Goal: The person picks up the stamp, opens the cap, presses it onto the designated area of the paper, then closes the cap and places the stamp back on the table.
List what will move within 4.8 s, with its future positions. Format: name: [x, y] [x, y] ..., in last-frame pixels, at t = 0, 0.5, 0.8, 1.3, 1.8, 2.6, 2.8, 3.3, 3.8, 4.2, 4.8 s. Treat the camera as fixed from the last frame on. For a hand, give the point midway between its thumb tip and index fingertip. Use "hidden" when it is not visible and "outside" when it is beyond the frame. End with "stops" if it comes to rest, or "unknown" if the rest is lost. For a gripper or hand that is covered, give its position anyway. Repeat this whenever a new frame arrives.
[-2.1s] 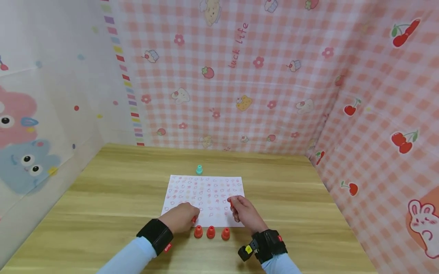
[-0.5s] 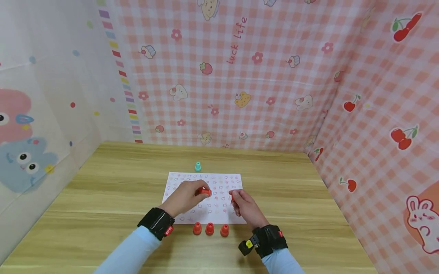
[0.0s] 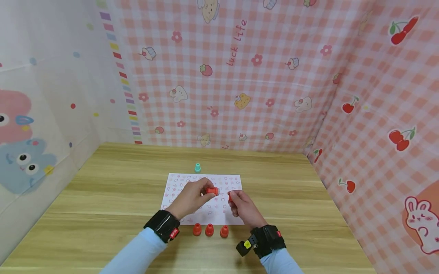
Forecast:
small red stamp: [213, 191] [219, 194] [220, 194] [221, 195] [221, 194] [221, 194] [221, 193] [217, 188] [211, 183] [210, 175] [210, 166]
red stamp cap: [230, 199] [227, 196] [226, 195] [226, 196] [226, 195] [226, 196] [226, 195] [220, 190] [214, 185] [212, 178] [210, 169]
left hand: [214, 191] [220, 194] [221, 194] [223, 194] [223, 194] [223, 193] [224, 192] [217, 187] [213, 181] [213, 174] [212, 165]
right hand: [228, 191] [225, 191] [224, 191] [225, 190] [224, 190] [223, 191] [224, 190] [229, 190] [231, 201] [235, 205] [236, 209]

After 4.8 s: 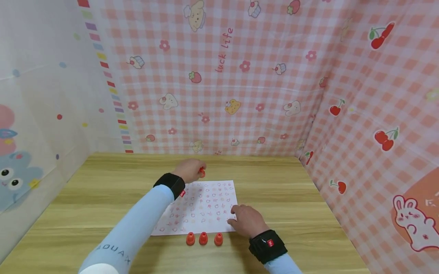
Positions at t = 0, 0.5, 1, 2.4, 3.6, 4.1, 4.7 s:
left hand: [204, 171] [203, 170] [202, 171] [203, 172] [198, 173] [196, 179] [197, 191]

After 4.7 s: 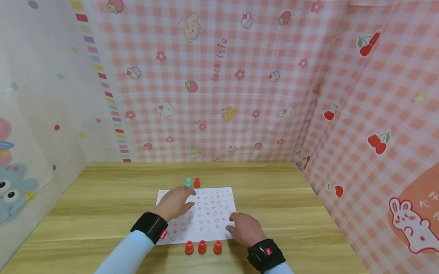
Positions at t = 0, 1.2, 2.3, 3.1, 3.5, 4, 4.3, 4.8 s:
small red stamp: [189, 247] [189, 247] [187, 239] [195, 220] [202, 216] [210, 217] stops
red stamp cap: [189, 251] hidden [189, 242] [200, 221] [207, 217] [215, 216] stops
left hand: [195, 197] [196, 239] [190, 238] [199, 218] [204, 216] [212, 216] stops
right hand: [227, 221] [225, 222] [224, 222] [222, 219] [219, 215] [216, 210] stops

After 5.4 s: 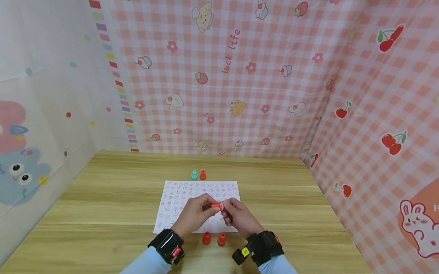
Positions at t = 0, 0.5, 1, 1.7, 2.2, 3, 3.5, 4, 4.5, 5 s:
small red stamp: [216, 205] [215, 204] [209, 206] [197, 219] [197, 223] stops
left hand: [218, 204] [217, 203] [212, 205] [200, 219] [199, 223] stops

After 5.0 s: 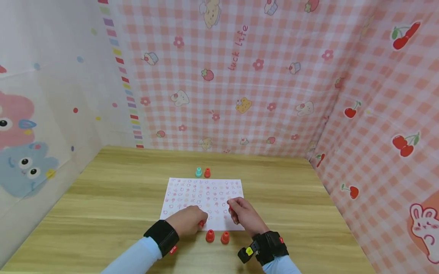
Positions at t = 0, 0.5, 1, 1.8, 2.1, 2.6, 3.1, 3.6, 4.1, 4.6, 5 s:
small red stamp: [202, 224] [202, 224] [202, 223] [202, 223] [201, 217] [205, 207] [216, 203] [221, 200] [223, 201] stops
red stamp cap: [230, 209] [231, 210] [233, 210] [232, 210] [232, 210] [232, 209] [230, 208] [229, 204] [229, 203] stops
left hand: [203, 224] [205, 224] [204, 224] [204, 223] [203, 218] [209, 207] [219, 202] [223, 200] [225, 201] stops

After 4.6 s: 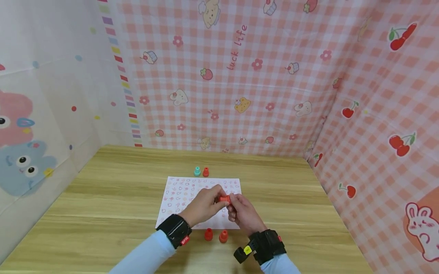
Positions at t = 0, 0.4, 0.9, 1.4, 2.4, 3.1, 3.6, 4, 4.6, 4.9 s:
small red stamp: [224, 199] [224, 199] [224, 197] [218, 192] [215, 179] [217, 169] [217, 169] [216, 171] stops
red stamp cap: [229, 199] [230, 200] [229, 199] [221, 195] [216, 182] [217, 172] [216, 172] [216, 173] stops
left hand: [226, 198] [227, 199] [227, 197] [221, 190] [218, 178] [219, 169] stops
right hand: [227, 195] [227, 195] [227, 196] [228, 203] [235, 212] [236, 215] [238, 215] stops

